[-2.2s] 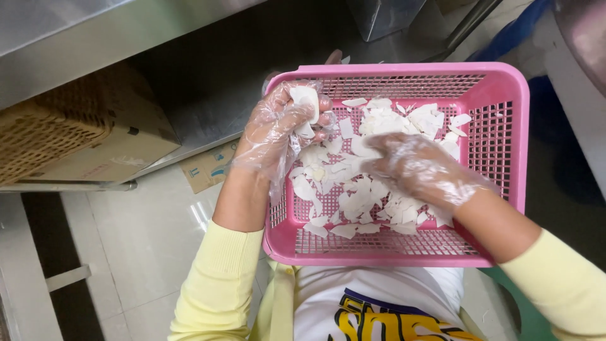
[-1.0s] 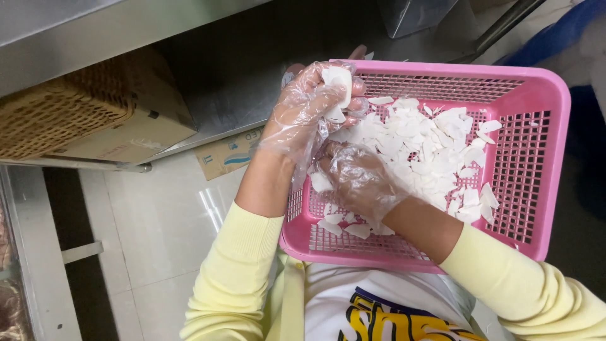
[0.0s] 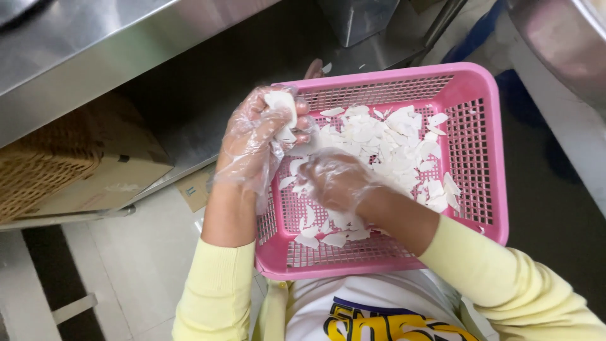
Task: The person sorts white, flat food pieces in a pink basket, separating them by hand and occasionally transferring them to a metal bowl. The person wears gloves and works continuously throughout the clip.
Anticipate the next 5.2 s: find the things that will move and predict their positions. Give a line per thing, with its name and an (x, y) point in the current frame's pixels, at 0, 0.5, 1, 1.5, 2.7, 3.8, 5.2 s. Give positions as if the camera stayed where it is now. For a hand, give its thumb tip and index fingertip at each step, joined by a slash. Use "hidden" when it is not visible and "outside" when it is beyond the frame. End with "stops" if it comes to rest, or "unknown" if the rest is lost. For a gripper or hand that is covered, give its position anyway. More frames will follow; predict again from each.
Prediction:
first handful of white slices: (282, 114) (315, 128) (337, 127) (326, 120) (326, 122) (356, 144) (360, 146)
left hand: (293, 112)/(289, 96) (322, 136)/(331, 114) (341, 133)/(347, 113) (335, 125)/(335, 103) (335, 119)/(335, 102) (360, 145)/(363, 130) (377, 145)/(370, 137)
right hand: (309, 177)/(302, 179) (359, 149)/(349, 130) (359, 132)/(361, 116) (354, 195)/(342, 184) (339, 251)/(335, 245) (423, 195)/(423, 190) (378, 137)/(368, 134)

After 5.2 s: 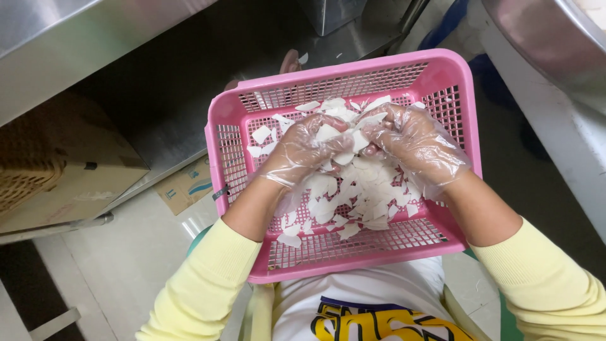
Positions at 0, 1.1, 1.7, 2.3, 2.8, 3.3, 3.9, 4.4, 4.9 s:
first handful of white slices: (339, 142) (304, 110) (304, 117) (324, 133) (302, 115) (301, 114) (301, 117) stops
left hand: (355, 141)/(349, 131) (307, 108)/(311, 88) (303, 105)/(310, 89) (307, 89)/(288, 57) (305, 100)/(305, 87) (302, 100)/(303, 86) (303, 102)/(307, 90) (303, 100)/(304, 86) (302, 104)/(304, 91)
right hand: (356, 131)/(346, 129) (305, 229)/(288, 232) (357, 272)/(348, 268) (342, 135)/(345, 135) (413, 168)/(360, 161) (381, 158)/(362, 133) (373, 162)/(350, 147) (362, 142)/(357, 116) (371, 125)/(357, 116)

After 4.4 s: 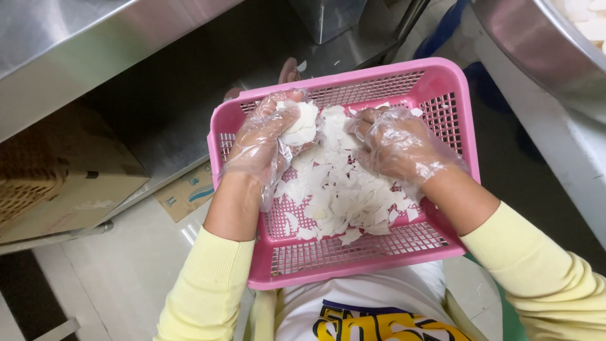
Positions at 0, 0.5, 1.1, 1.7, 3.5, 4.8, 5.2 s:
first handful of white slices: (299, 123) (299, 126) (319, 141) (354, 146) hidden hidden hidden
left hand: (300, 107)/(301, 94) (299, 111)/(301, 98) (321, 123)/(325, 112) (355, 133)/(342, 104) (329, 158)/(362, 137) (364, 146)/(361, 131) (345, 162)/(340, 139)
right hand: (359, 147)/(353, 121) (367, 130)/(353, 121) (366, 129)/(360, 139) (391, 129)/(384, 115) (498, 103)/(495, 89) (400, 135)/(392, 133) (378, 185)/(381, 162)

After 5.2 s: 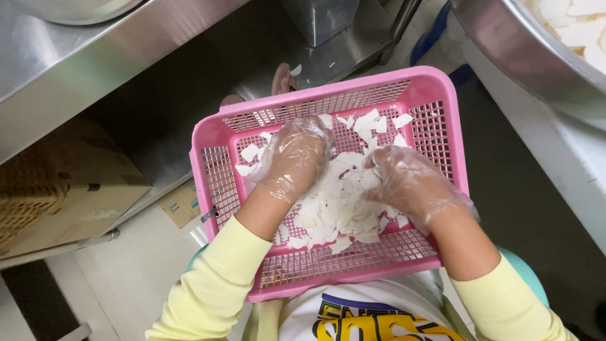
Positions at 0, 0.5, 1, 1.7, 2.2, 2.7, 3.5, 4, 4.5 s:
second handful of white slices: hidden hidden hidden (329, 149) (331, 155) (331, 149) (308, 164) stops
left hand: (338, 169)/(332, 147) (335, 171)/(331, 157) (330, 168)/(328, 157) (325, 156)/(341, 130) (322, 135)/(340, 132) (329, 151)/(322, 142) (298, 131)/(314, 135) (306, 134)/(320, 139) (304, 133)/(320, 136)
right hand: (367, 196)/(371, 170) (382, 168)/(374, 155) (356, 165)/(361, 149) (353, 161)/(355, 159) (366, 154)/(349, 133) (346, 160)/(342, 149) (369, 145)/(369, 121) (360, 144)/(369, 128) (350, 147)/(358, 142)

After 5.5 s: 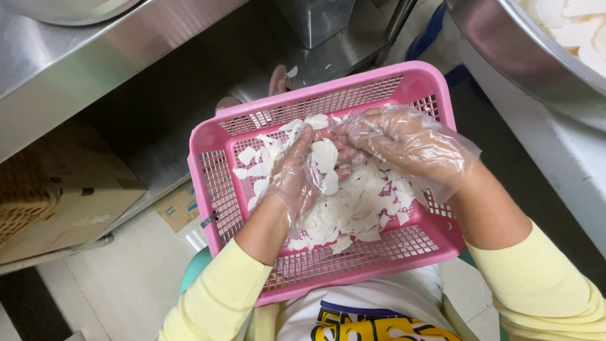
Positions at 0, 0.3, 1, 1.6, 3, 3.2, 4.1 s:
second handful of white slices: (325, 163) (297, 160) (246, 153) (238, 156) (236, 153) (235, 154) (281, 167)
left hand: (311, 130)/(332, 135) (304, 127)/(303, 119) (235, 121)/(239, 110) (227, 125)/(231, 110) (225, 124)/(226, 108) (225, 126)/(228, 110) (254, 130)/(278, 126)
right hand: (348, 132)/(344, 145) (370, 150)/(361, 154) (319, 182)/(300, 170) (321, 179)/(319, 156) (306, 177)/(301, 165) (306, 185)/(299, 173) (291, 143)/(277, 141)

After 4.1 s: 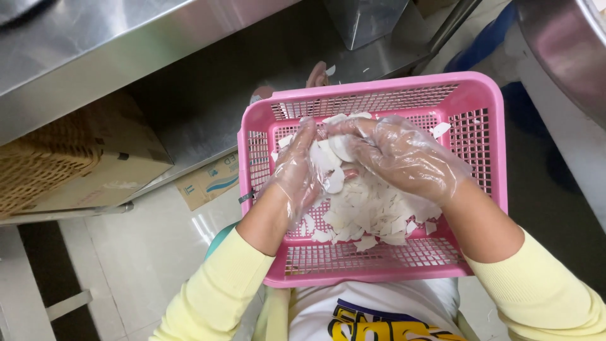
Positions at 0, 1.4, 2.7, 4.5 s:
left hand: (311, 122)/(331, 122) (450, 102)/(448, 80) (334, 135)/(335, 126) (328, 148)/(328, 143)
right hand: (353, 139)/(335, 136) (396, 169)/(402, 137) (379, 134)/(374, 125) (359, 197)/(355, 187)

